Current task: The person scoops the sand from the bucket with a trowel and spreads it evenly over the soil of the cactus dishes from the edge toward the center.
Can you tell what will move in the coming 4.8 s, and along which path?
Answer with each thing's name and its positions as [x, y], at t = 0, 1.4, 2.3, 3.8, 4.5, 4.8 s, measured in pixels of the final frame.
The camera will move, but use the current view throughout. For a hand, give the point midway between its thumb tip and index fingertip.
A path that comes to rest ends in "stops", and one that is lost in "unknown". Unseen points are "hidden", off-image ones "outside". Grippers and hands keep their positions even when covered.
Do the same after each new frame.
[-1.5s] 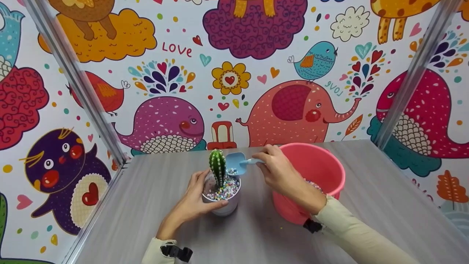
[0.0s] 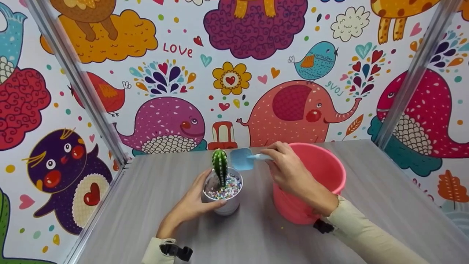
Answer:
light blue plastic trowel: [249, 158] [315, 162] [311, 182] [303, 182] stops
left hand: [218, 187] [251, 173] [277, 173] stops
right hand: [262, 163] [327, 166] [313, 180] [306, 186] [305, 182] [307, 181]

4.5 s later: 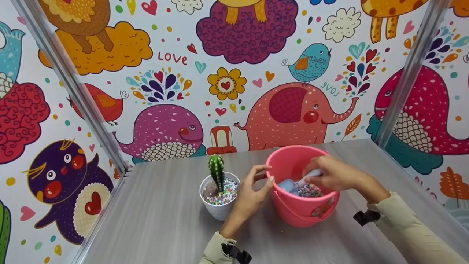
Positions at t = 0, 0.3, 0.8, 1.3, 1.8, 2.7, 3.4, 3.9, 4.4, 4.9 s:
light blue plastic trowel: [299, 183] [301, 182] [304, 178] [309, 173] [314, 171] [312, 168] [306, 167] [295, 166] [281, 167] [268, 169]
left hand: [272, 176] [272, 176] [272, 176] [273, 176] [273, 176] [261, 169] [226, 161] [195, 162] [203, 176] [217, 189]
right hand: [303, 185] [304, 183] [312, 178] [321, 173] [327, 171] [327, 169] [320, 168] [308, 168] [294, 169] [280, 169]

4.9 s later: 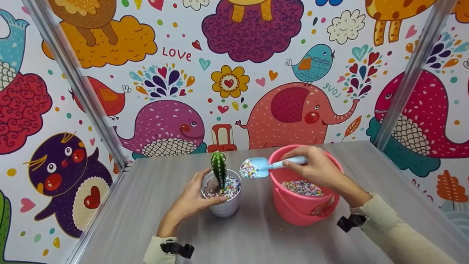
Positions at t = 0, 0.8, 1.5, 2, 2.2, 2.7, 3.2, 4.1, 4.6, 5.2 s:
light blue plastic trowel: [270, 166] [258, 167] [254, 167] [252, 167] [252, 166] [250, 166] [250, 165] [248, 165] stops
right hand: [282, 167] [268, 168] [263, 169] [260, 169] [260, 169] [257, 168] [258, 167] [257, 168] [254, 167] [252, 167]

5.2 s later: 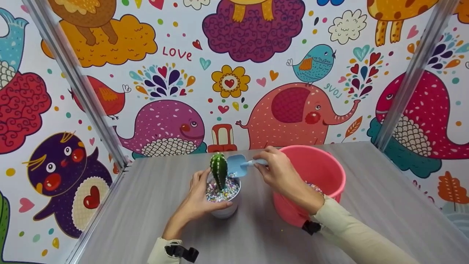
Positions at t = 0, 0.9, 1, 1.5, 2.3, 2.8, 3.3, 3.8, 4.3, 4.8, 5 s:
light blue plastic trowel: [245, 164] [244, 165] [245, 166] [254, 162] [301, 156] [304, 163] [310, 169] [306, 183] stops
left hand: [222, 187] [218, 186] [218, 186] [217, 186] [204, 164] [248, 174] [275, 176] stops
right hand: [253, 168] [253, 168] [254, 169] [265, 166] [314, 160] [317, 166] [316, 171] [312, 180] [308, 183] stops

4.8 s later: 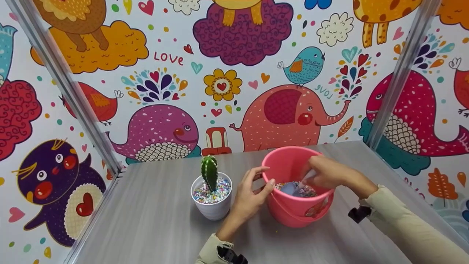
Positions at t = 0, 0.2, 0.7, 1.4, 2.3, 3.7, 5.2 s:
light blue plastic trowel: [296, 186] [297, 186] [295, 179] [301, 171] [301, 168] [266, 167] [251, 169]
left hand: [271, 178] [271, 178] [271, 178] [271, 178] [251, 168] [212, 185] [211, 187]
right hand: [302, 187] [301, 187] [306, 176] [315, 170] [315, 167] [278, 167] [260, 170]

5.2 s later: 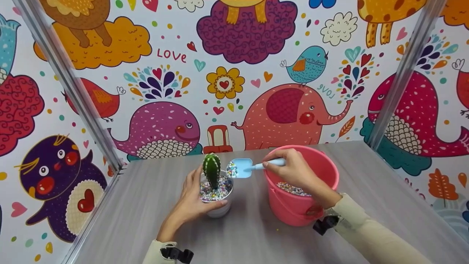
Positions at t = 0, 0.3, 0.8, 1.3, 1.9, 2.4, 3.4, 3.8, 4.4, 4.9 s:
light blue plastic trowel: [253, 167] [250, 167] [247, 165] [245, 165] [244, 166] [243, 166] [239, 168] [239, 167] [235, 165] [233, 164]
right hand: [263, 168] [260, 168] [256, 165] [253, 166] [252, 168] [251, 168] [246, 171] stops

